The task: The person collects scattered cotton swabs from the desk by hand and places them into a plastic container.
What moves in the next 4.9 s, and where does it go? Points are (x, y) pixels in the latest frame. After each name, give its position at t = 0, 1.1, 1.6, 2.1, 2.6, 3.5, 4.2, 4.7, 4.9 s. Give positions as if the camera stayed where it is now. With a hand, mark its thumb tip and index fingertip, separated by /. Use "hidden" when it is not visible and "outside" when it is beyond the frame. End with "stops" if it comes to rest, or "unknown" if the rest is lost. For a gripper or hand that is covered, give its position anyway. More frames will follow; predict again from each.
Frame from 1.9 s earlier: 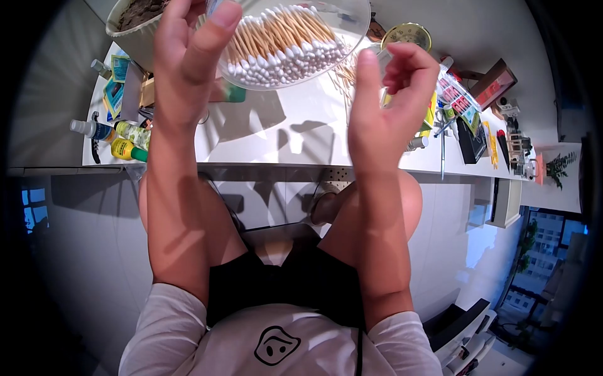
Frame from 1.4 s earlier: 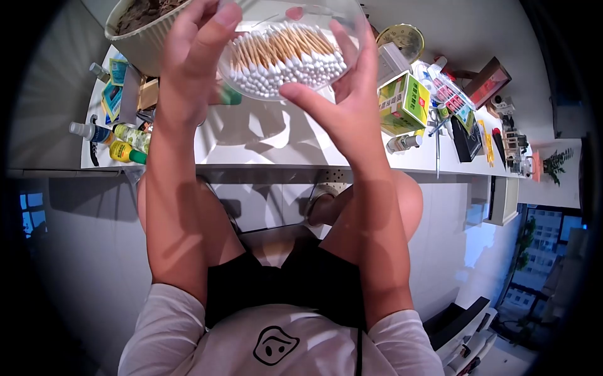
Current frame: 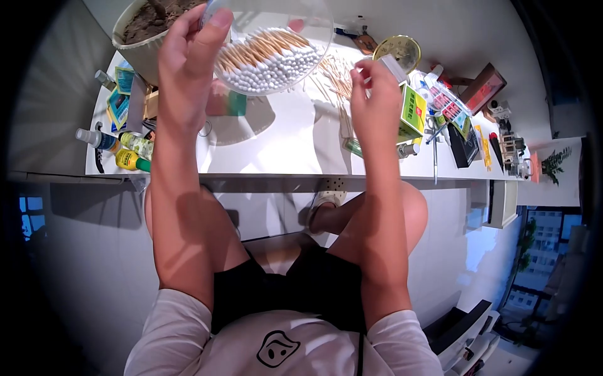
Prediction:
clear round plastic cotton swab container: (267, 39) (290, 55) (292, 58) (289, 56) (291, 59) (269, 45) (273, 46) (278, 47) (278, 47)
wooden cotton swab: (356, 70) (289, 59) hidden hidden hidden hidden hidden hidden hidden
left hand: (205, 17)/(211, 10) (254, 41)/(248, 13) (258, 39)/(251, 13) (249, 36)/(238, 11) (255, 38)/(244, 12) (217, 23)/(209, 7) (223, 20)/(224, 6) (230, 23)/(224, 6) (232, 24)/(227, 7)
right hand: (355, 75)/(359, 68) (302, 71)/(300, 64) (335, 60)/(330, 61) (317, 90)/(317, 82) (315, 81)/(320, 74) (321, 91)/(325, 90) (487, 76)/(462, 50) (494, 113)/(470, 78) (530, 116)/(514, 85)

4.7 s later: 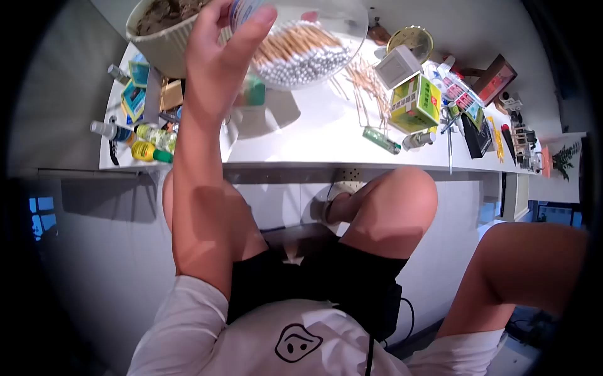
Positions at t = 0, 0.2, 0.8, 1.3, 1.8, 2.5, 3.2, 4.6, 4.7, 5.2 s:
clear round plastic cotton swab container: (300, 36) (299, 35) (297, 30) (306, 36) (305, 32) (308, 41) (295, 35) (299, 36) (294, 34) (284, 30)
wooden cotton swab: (339, 87) (339, 87) (344, 73) (358, 69) (401, 59) (297, 53) hidden hidden hidden hidden
left hand: (253, 11)/outside (255, 12)/outside (238, 10)/outside (267, 14)/outside (275, 13)/outside (271, 24)/(261, 3) (246, 12)/outside (276, 29)/outside (269, 27)/outside (242, 11)/outside
right hand: (508, 94)/(485, 62) (539, 100)/(524, 71) (344, 76)/(344, 76) (365, 56)/(367, 53) (414, 65)/(419, 45) (316, 62)/(308, 50) (331, 90)/(339, 92) (364, 49)/(359, 39) (431, 55)/(413, 42) (345, 84)/(347, 80)

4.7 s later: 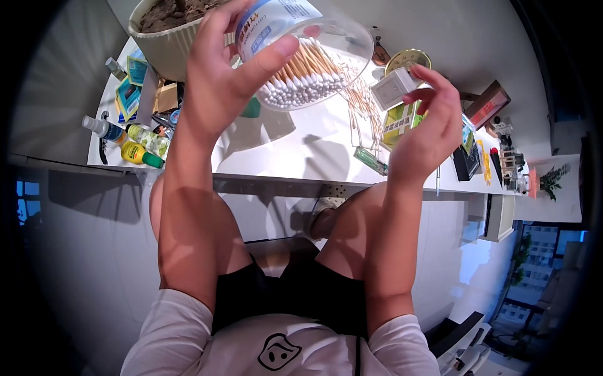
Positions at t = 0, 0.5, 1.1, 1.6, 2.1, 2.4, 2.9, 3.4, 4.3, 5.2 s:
clear round plastic cotton swab container: (301, 52) (291, 46) (291, 42) (291, 41) (299, 45) (297, 48) (299, 49) stops
wooden cotton swab: hidden hidden hidden (347, 75) (323, 53) hidden hidden hidden hidden hidden
wooden cotton swab: hidden hidden hidden hidden hidden hidden (346, 119) (365, 84) hidden hidden
left hand: (278, 42)/(255, 2) (252, 22)/(234, 1) (247, 22)/outside (254, 18)/outside (280, 33)/(249, 1) (258, 29)/(242, 1) (255, 27)/(240, 1) (261, 29)/(243, 2) (276, 37)/(255, 4) (272, 34)/(252, 3)
right hand: (435, 87)/(418, 72) (341, 103)/(344, 99) (334, 100)/(335, 97) (352, 82)/(353, 74) (346, 78)/(351, 63) (376, 82)/(378, 62) (351, 127)/(357, 130) (370, 99)/(371, 101) (352, 104)/(352, 107) (365, 115)/(368, 116)

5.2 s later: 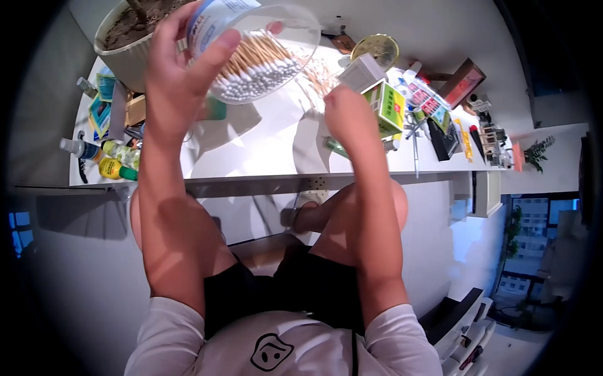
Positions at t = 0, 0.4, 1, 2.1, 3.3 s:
wooden cotton swab: hidden hidden (308, 102) (283, 67) hidden
left hand: (221, 35)/(204, 8) (225, 39)/(203, 7) (215, 38)/(203, 9) (247, 45)/(211, 13) (231, 42)/(209, 10)
right hand: (331, 104)/(336, 105) (306, 68)/(308, 64) (320, 104)/(327, 109) (296, 87)/(296, 79) (335, 67)/(332, 74)

